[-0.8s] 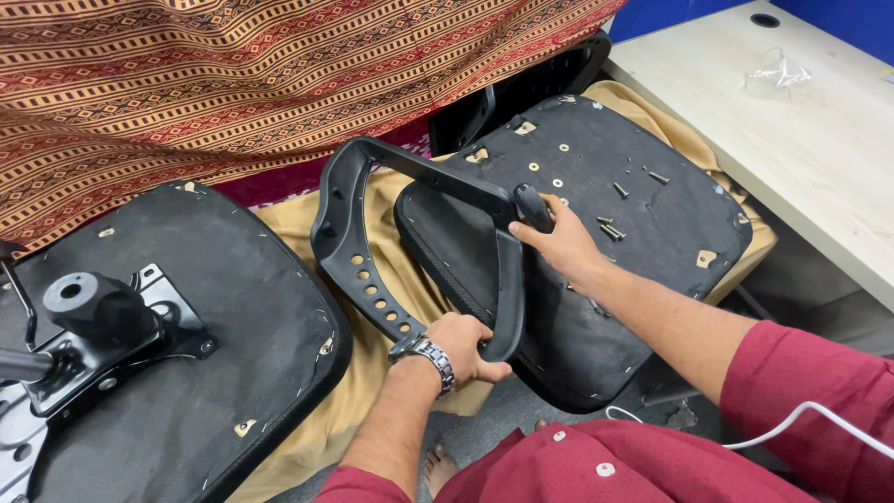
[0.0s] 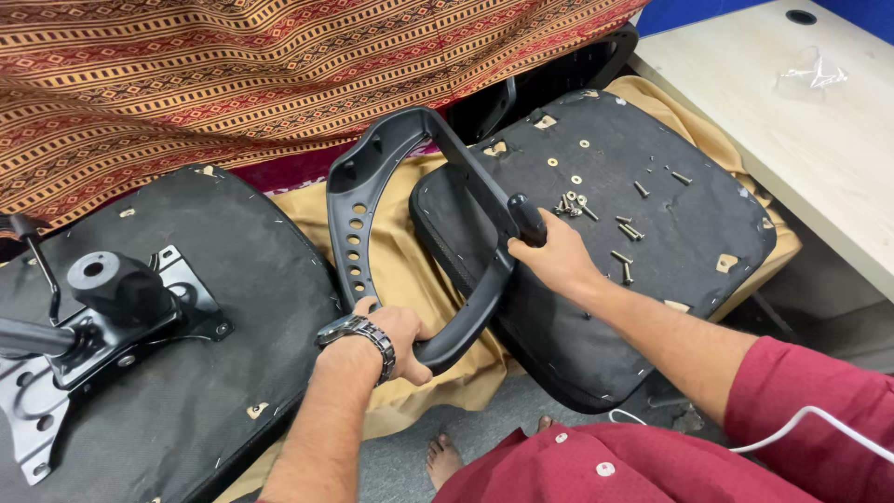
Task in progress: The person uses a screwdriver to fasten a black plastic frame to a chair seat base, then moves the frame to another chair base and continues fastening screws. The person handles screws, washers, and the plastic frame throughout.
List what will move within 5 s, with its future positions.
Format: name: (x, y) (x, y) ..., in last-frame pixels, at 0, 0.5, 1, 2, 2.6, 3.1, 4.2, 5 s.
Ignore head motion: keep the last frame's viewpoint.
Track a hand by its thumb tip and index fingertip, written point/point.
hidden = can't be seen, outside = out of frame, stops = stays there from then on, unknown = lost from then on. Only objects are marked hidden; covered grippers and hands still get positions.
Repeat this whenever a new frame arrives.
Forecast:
black plastic armrest frame: (355, 196) (367, 171) (368, 170) (377, 170) (370, 165) (373, 169) (368, 160) (368, 160)
black-handled screwdriver: (531, 226) (516, 255) (517, 266) (525, 251) (585, 231) (614, 236) (618, 241) (651, 155)
left hand: (421, 385)/(422, 355) (346, 371)/(365, 340) (466, 300)/(443, 306) (473, 287)/(469, 284) (464, 285)/(461, 281) (460, 289)/(457, 281) (520, 317)/(506, 290) (638, 215)/(639, 203)
right hand: (512, 243)/(523, 233) (490, 282)/(500, 271) (490, 283)/(496, 272) (499, 261)/(512, 277) (565, 251)/(565, 254) (596, 256)/(590, 256) (600, 261)/(594, 260) (636, 174)/(633, 177)

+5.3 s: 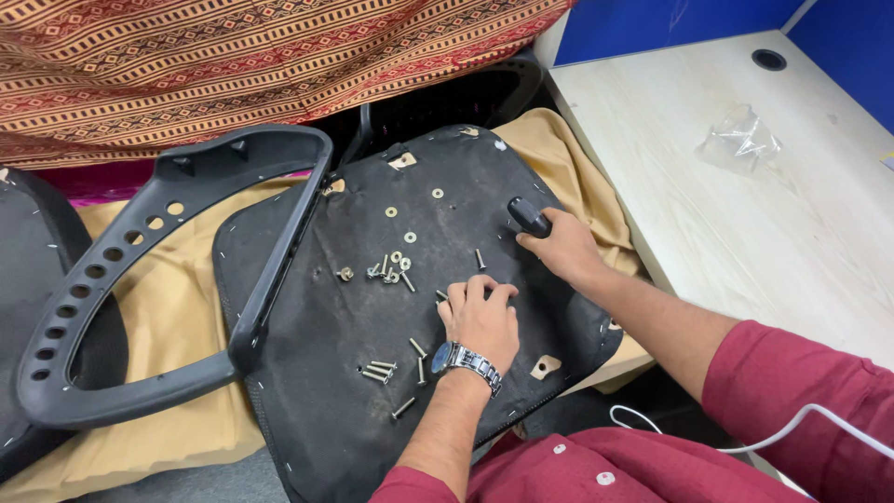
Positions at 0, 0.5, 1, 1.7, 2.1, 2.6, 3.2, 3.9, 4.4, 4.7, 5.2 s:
black plastic armrest frame: (151, 205) (151, 205) (151, 205) (192, 203) (208, 205) stops
black-handled screwdriver: (536, 224) (534, 211) (353, 283) (305, 299) (283, 319) (267, 340) (280, 339) (284, 338) (289, 336) (258, 288) (252, 283)
left hand: (513, 314)/(515, 294) (479, 332)/(490, 323) (332, 359)/(332, 362) (273, 362)/(270, 357) (298, 359)/(306, 341) (292, 353)/(305, 362) (285, 361)/(303, 364) (288, 365)/(301, 362) (295, 362)/(304, 363) (291, 362)/(304, 351) (287, 365)/(300, 351)
right hand: (518, 239)/(534, 231) (518, 225)/(535, 221) (326, 310)/(332, 309) (282, 328)/(289, 318) (276, 348)/(289, 327) (278, 362)/(276, 350) (298, 365)/(288, 344) (303, 363)/(290, 339) (302, 365)/(299, 338) (259, 318)/(271, 294) (228, 293)/(241, 288)

